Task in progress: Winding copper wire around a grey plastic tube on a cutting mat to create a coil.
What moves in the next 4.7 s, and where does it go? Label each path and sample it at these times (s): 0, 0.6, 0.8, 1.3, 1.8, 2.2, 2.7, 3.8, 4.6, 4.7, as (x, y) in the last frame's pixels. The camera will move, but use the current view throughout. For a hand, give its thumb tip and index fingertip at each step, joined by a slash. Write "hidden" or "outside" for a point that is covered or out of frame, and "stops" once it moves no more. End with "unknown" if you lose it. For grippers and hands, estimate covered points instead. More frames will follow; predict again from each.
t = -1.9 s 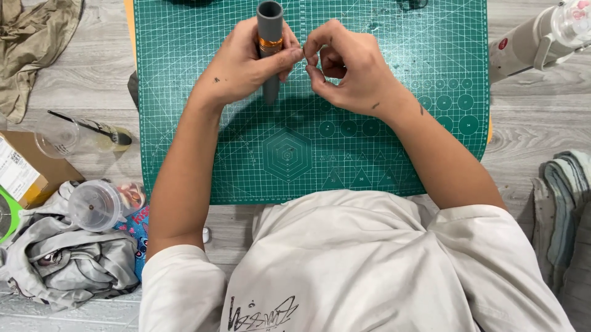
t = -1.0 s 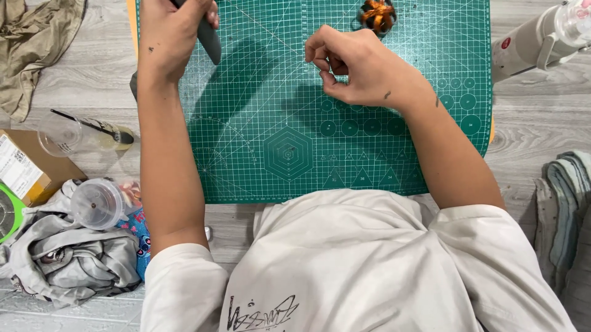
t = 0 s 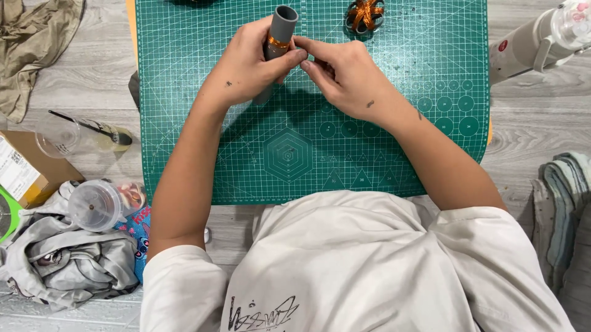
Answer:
grey plastic tube with copper wire coil: (277, 48) (270, 36) (285, 41) (310, 80) (286, 34) (297, 71) (300, 60) (301, 68) (306, 89) (305, 88)
copper and black looped ornament: (365, 15) (365, 15) (365, 15) (365, 15) (365, 15) (365, 15) (361, 21) (344, 35) hidden hidden
left hand: (306, 52)/(291, 53) (287, 49)/(282, 38) (291, 58)/(287, 38) (304, 90)/(300, 73) (294, 53)/(287, 23) (297, 81)/(290, 67) (307, 75)/(308, 47) (307, 86)/(312, 54) (302, 100)/(304, 86) (305, 102)/(303, 83)
right hand: (307, 63)/(286, 38) (307, 68)/(306, 66) (306, 69)/(309, 70) (326, 53)/(321, 57) (314, 75)/(311, 78) (321, 64)/(322, 68) (338, 59)/(325, 62) (337, 62)/(333, 67) (327, 59)/(318, 67) (330, 60)/(319, 67)

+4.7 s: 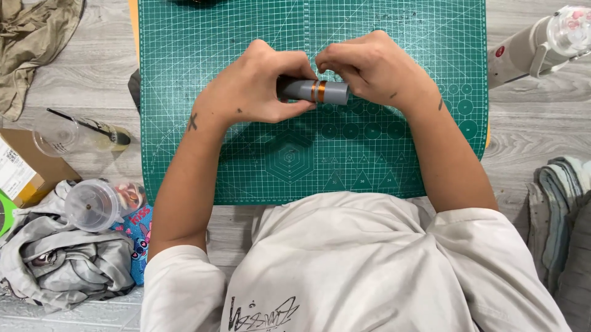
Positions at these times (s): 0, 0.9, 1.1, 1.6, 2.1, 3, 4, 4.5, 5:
grey plastic tube with copper wire coil: (309, 90) (278, 31) (283, 33) (268, 27) (268, 28) (293, 44) (293, 49) (289, 46) (281, 47)
left hand: (308, 104)/(307, 85) (297, 45)/(286, 24) (300, 47)/(289, 30) (290, 35)/(282, 32) (298, 30)/(285, 27) (315, 58)/(294, 33) (322, 58)/(312, 52) (315, 50)/(311, 49) (310, 42)/(304, 44)
right hand: (334, 63)/(323, 70) (331, 44)/(315, 19) (327, 64)/(319, 11) (326, 59)/(328, 3) (306, 55)/(310, 51) (314, 49)/(322, 53) stops

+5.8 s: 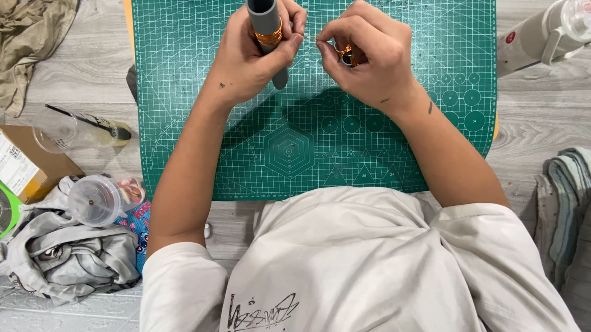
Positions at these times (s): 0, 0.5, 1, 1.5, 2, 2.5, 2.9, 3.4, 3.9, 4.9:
grey plastic tube with copper wire coil: (270, 39) (267, 40) (267, 40) (272, 42) (278, 41) (296, 31) (298, 29) (289, 35) (292, 39) (292, 39)
left hand: (302, 38)/(291, 38) (302, 41)/(286, 42) (303, 41)/(288, 44) (309, 38)/(292, 42) (310, 41)/(298, 39) (316, 42)/(312, 12) (315, 41)/(313, 22) (312, 35)/(307, 27) (316, 44)/(311, 25) (319, 42)/(314, 17)
right hand: (318, 36)/(323, 38) (320, 36)/(324, 42) (319, 39)/(323, 45) (321, 39)/(324, 47) (313, 42)/(316, 34) (331, 33)/(329, 34) (326, 37)/(328, 36) (335, 37)/(339, 41) (335, 42)/(337, 50) (333, 42)/(337, 48)

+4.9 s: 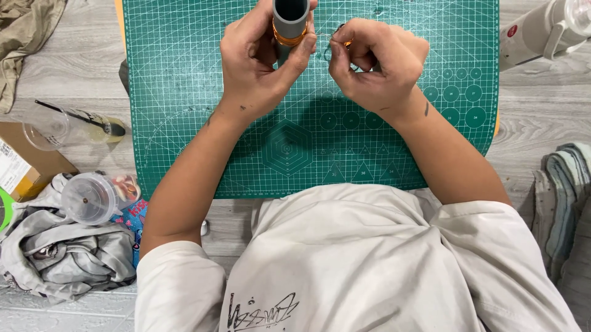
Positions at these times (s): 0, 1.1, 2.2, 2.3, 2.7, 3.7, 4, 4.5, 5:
grey plastic tube with copper wire coil: (289, 32) (294, 37) (272, 34) (270, 33) (262, 35) (252, 29) (252, 29) (253, 27) (225, 18)
left hand: (317, 36)/(312, 9) (321, 41)/(316, 14) (309, 24)/(298, 30) (306, 22)/(292, 29) (300, 17)/(287, 30) (307, 38)/(269, 46) (306, 39)/(273, 45) (303, 36)/(272, 45) (270, 5)/(244, 21)
right hand: (332, 35)/(336, 41) (327, 37)/(330, 49) (334, 25)/(339, 25) (334, 25)/(339, 26) (337, 24)/(338, 23) (315, 42)/(317, 47) (318, 42)/(315, 44) (314, 51)/(314, 51) (320, 32)/(317, 32)

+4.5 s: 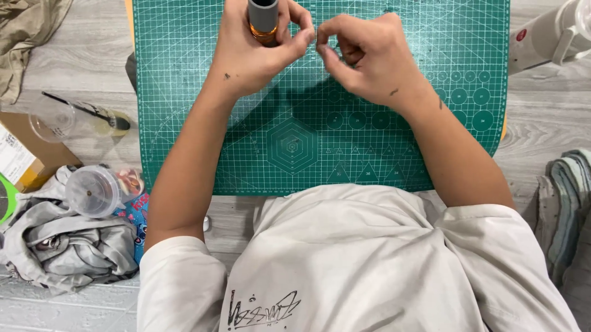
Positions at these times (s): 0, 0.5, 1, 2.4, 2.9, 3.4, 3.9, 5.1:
grey plastic tube with copper wire coil: (264, 23) (236, 12) outside (287, 10) (290, 18) (289, 18) (289, 13) (293, 47)
left hand: (314, 33)/(282, 41) (281, 1)/(255, 16) outside/(245, 11) (295, 30)/outside (297, 35)/outside (295, 39)/(304, 0) (296, 32)/outside (297, 62)/(310, 34)
right hand: (323, 48)/(324, 49) (330, 30)/(327, 30) (326, 42)/(324, 41) (377, 155)/(368, 168) outside/(363, 304) outside/(375, 309) (358, 109)/(355, 117) (329, 35)/(317, 35)

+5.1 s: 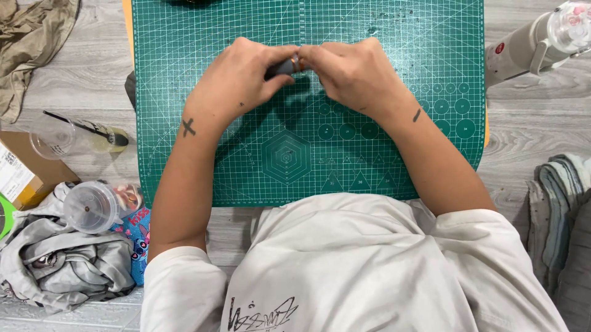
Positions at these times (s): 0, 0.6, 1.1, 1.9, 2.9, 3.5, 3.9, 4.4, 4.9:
grey plastic tube with copper wire coil: (284, 66) (283, 55) (286, 68) (275, 41) (285, 58) (269, 36) (304, 107) (274, 30) (310, 97)
left hand: (289, 79)/(299, 54) (291, 76)/(284, 42) (291, 87)/(288, 62) (278, 66)/(265, 35) (287, 80)/(276, 50) (282, 60)/(265, 23) (298, 126)/(296, 96) (285, 54)/(264, 23) (300, 117)/(299, 87)
right hand: (316, 55)/(305, 55) (306, 77)/(294, 69) (318, 65)/(305, 67) (304, 82)/(302, 83) (314, 75)/(308, 81) (305, 83)/(303, 85) (331, 66)/(314, 72) (309, 80)/(308, 82) (326, 62)/(320, 69)

